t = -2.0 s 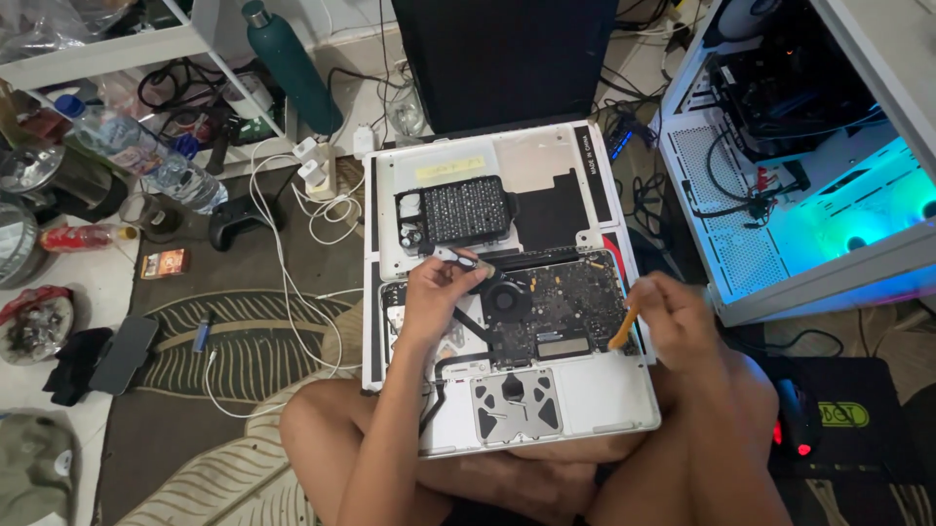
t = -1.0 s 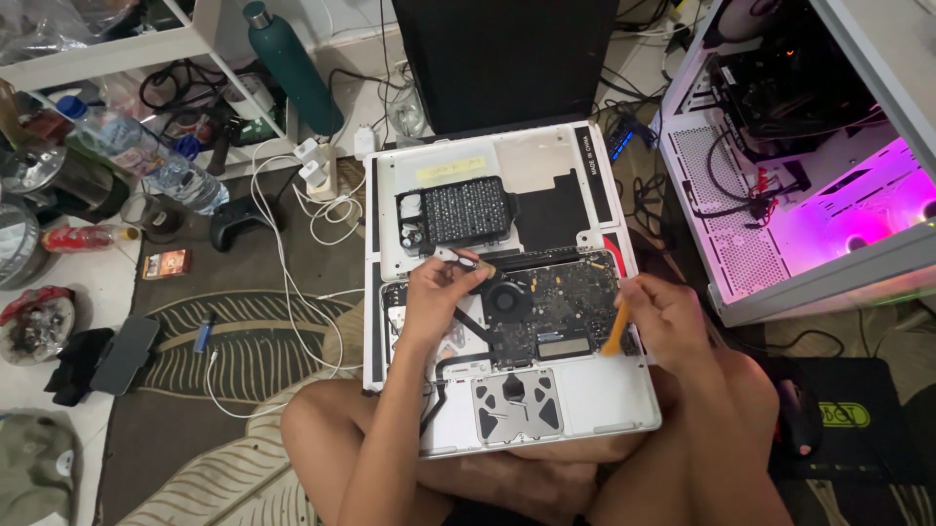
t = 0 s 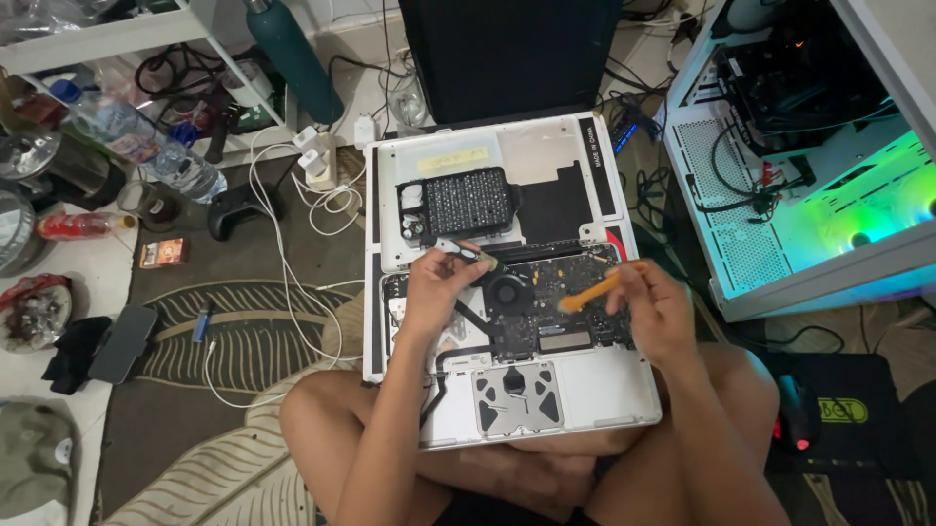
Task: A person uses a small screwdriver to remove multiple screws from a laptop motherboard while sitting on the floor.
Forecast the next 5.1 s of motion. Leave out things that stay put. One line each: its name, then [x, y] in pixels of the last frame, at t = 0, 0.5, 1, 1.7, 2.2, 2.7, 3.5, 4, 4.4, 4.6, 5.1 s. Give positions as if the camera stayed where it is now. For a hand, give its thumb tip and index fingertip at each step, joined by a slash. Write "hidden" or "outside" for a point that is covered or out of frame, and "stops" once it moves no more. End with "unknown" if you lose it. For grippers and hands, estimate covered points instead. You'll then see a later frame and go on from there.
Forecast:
small orange-handled brush: [597, 291] [566, 306] [544, 328] [536, 337] [532, 339] [554, 343] [557, 335] [552, 317] [572, 339] [585, 329] [593, 314]
right hand: [621, 267]/[601, 281] [591, 293]/[572, 300] [563, 325]/[549, 333] [555, 334]/[541, 341] [547, 340]/[533, 343] [571, 323]/[563, 345] [573, 319]/[565, 337] [569, 319]/[558, 328] [585, 309]/[577, 328] [599, 301]/[590, 325] [616, 290]/[604, 310]

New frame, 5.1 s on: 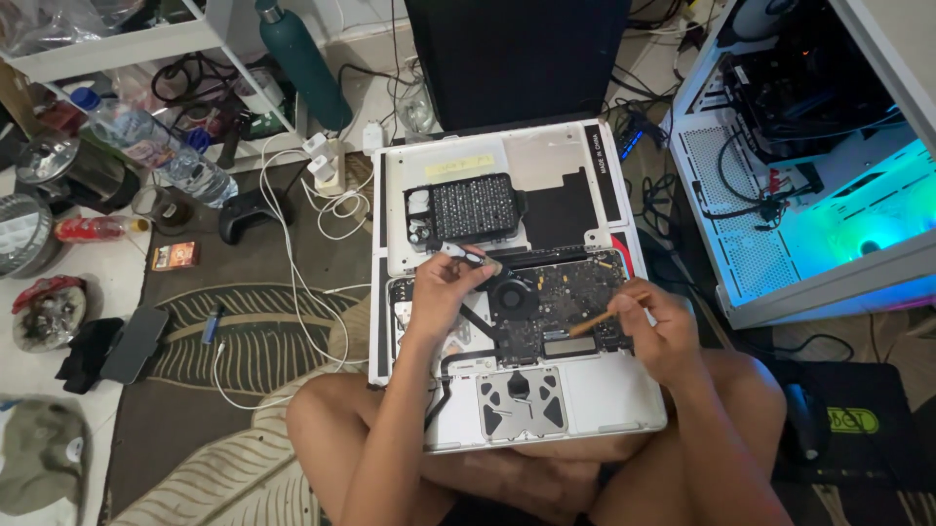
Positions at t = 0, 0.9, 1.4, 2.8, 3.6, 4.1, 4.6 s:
small orange-handled brush: [598, 320] [602, 316] [576, 321] [570, 319] [570, 318] [578, 343] [571, 316]
right hand: [621, 296]/[609, 316] [624, 298]/[615, 310] [586, 319]/[582, 335] [584, 314]/[575, 324] [582, 317]/[578, 333] [587, 313]/[584, 336] [585, 308]/[579, 323]

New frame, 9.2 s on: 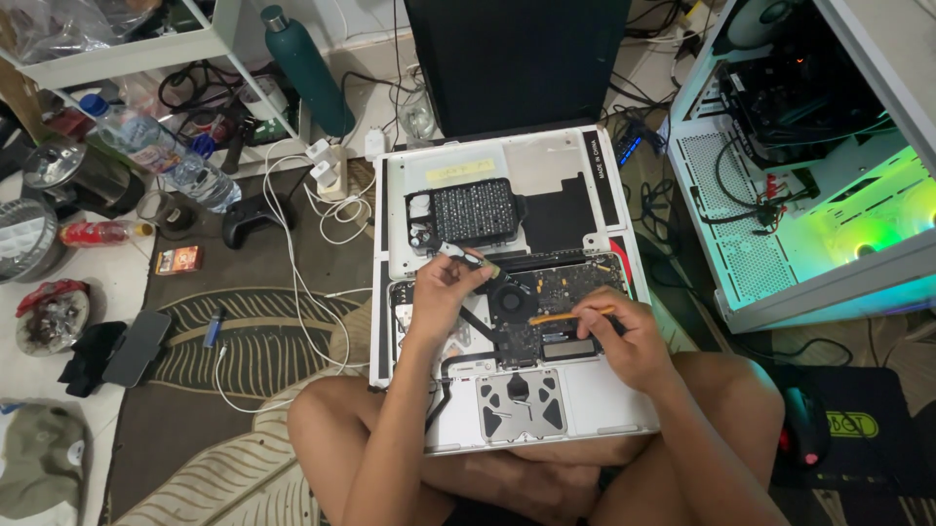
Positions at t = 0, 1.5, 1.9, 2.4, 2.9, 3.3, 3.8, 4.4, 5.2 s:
small orange-handled brush: [566, 316] [571, 330] [569, 322] [568, 319] [570, 309] [574, 329] [614, 298] [639, 286] [630, 287]
small silver screwdriver: [462, 254] [462, 254] [463, 255] [463, 253] [463, 254] [462, 254] [465, 255] [459, 267] [454, 275]
left hand: [492, 272]/[480, 258] [492, 272]/[480, 259] [493, 272]/[482, 259] [494, 273]/[482, 258] [494, 273]/[481, 258] [492, 272]/[481, 258] [491, 274]/[480, 261] [486, 289]/[476, 277] [478, 294]/[469, 288]
right hand: [583, 313]/[573, 320] [586, 316]/[581, 336] [588, 315]/[579, 331] [588, 313]/[580, 329] [587, 315]/[578, 322] [589, 313]/[580, 333] [671, 262]/[643, 287] [705, 251]/[676, 279] [688, 264]/[657, 281]

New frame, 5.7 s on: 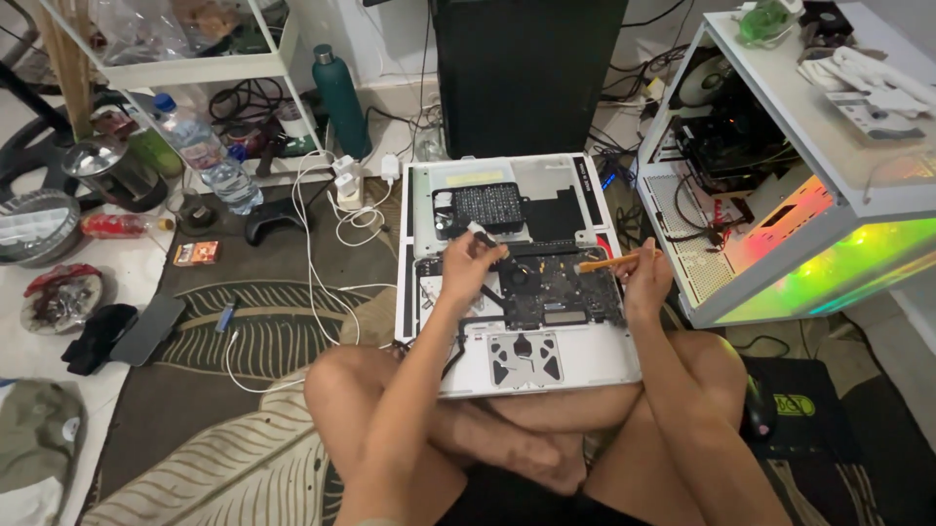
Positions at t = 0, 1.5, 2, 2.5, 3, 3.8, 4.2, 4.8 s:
small orange-handled brush: [608, 263] [599, 259] [597, 264] [580, 260] [580, 259] [581, 259] [584, 253] [572, 253]
right hand: [654, 237]/[631, 255] [638, 237]/[619, 264] [636, 238]/[617, 258] [613, 236]/[600, 256] [615, 235]/[600, 254] [613, 235]/[599, 255] [611, 227]/[599, 243] [584, 249]/[577, 252]

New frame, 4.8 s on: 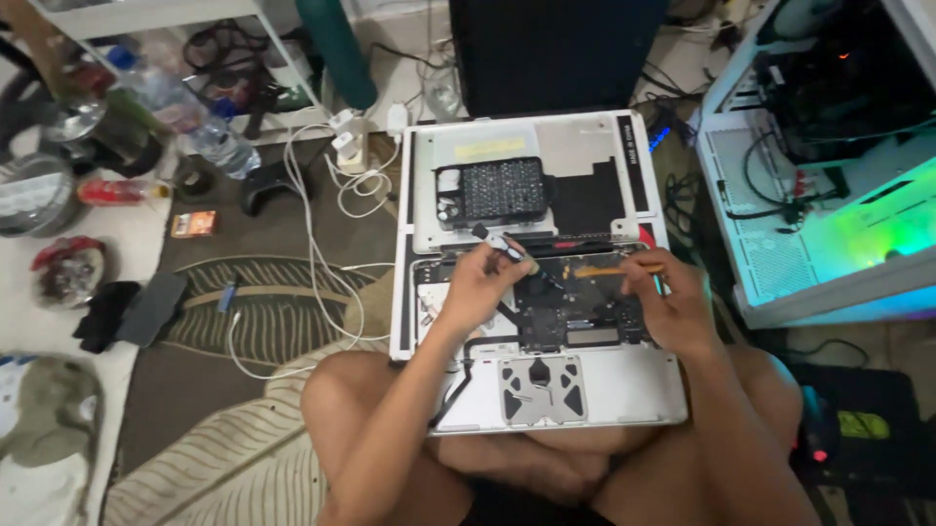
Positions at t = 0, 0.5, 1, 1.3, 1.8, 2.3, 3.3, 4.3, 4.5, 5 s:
right hand: [629, 267]/[619, 269] [614, 262]/[605, 273] [615, 266]/[603, 272] [615, 265]/[605, 275] [620, 267]/[609, 281] [610, 271]/[600, 274] [611, 270]/[602, 284] stops

